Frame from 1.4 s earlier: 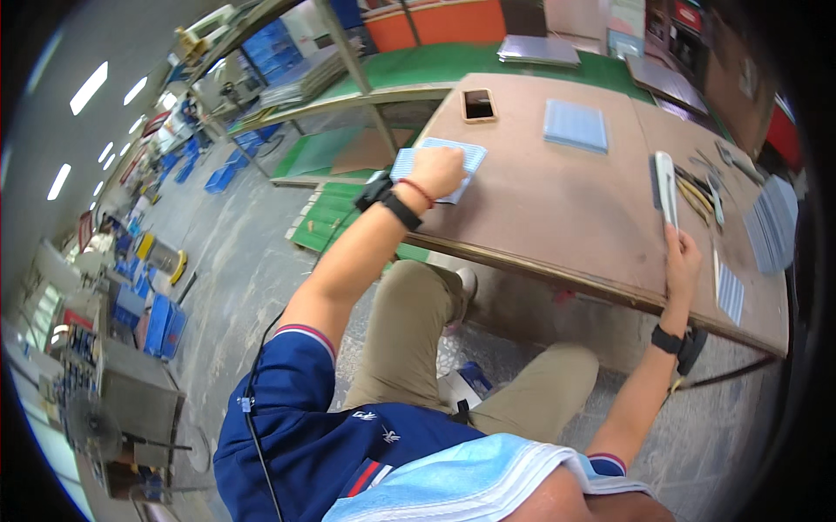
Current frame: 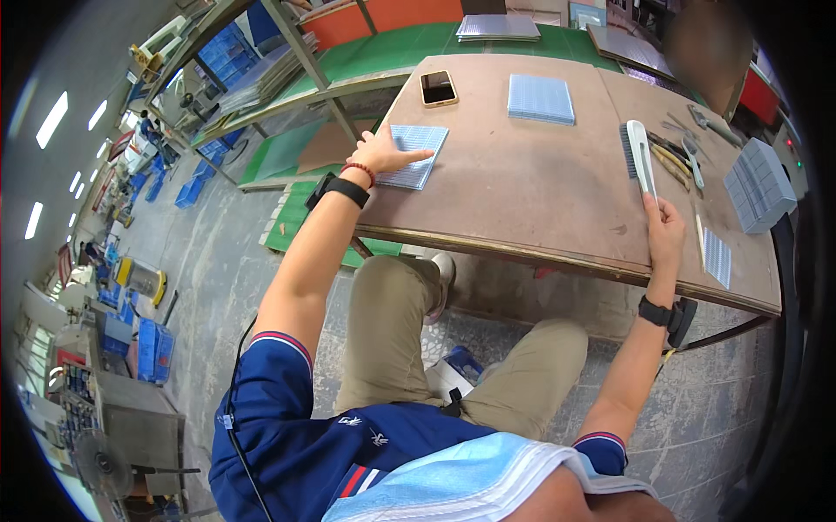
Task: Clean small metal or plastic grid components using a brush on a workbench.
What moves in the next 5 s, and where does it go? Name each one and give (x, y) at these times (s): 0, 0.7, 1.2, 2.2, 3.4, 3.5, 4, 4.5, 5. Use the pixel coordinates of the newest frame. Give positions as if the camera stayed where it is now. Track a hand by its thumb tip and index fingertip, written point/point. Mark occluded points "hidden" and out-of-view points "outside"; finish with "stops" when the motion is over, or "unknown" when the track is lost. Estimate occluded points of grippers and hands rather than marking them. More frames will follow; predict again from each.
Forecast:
white-handled brush: (641, 159) (639, 159) (637, 158) (640, 160) (629, 168) (613, 171) (581, 203) (563, 166) (595, 142)
light blue grid sheet: (541, 97) (541, 97) (541, 97) (537, 98) (515, 177) (517, 179) (512, 183) (519, 182) (525, 180)
left hand: (430, 159)/(382, 124) (433, 158)/(390, 128) (429, 152)/(391, 126) (516, 122)/(517, 117) (518, 275)/(516, 221) (519, 281)/(520, 226) (511, 277)/(521, 230) unknown
right hand: (647, 195)/(649, 201) (644, 194)/(646, 199) (643, 195)/(646, 200) (645, 196)/(646, 202) (639, 199)/(649, 200) (624, 205)/(633, 205) (605, 233)/(620, 229) (579, 200)/(590, 200) (591, 169)/(606, 172)

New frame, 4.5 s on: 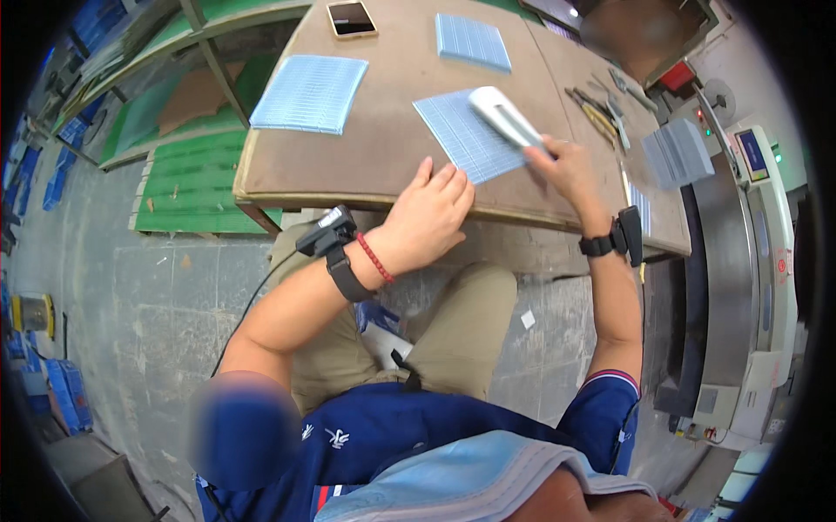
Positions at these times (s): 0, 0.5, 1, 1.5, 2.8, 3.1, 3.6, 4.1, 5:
white-handled brush: (507, 120) (540, 100) (485, 105) (473, 153) (508, 125) (463, 133) (460, 111) (500, 103) (562, 143)
right hand: (526, 157)/(530, 155) (534, 125)/(544, 128) (506, 128)/(518, 126) (509, 180)/(518, 169) (529, 157)/(536, 160) (495, 154)/(507, 149) (489, 138)/(498, 134) (513, 131)/(522, 134) (570, 172)/(575, 180)

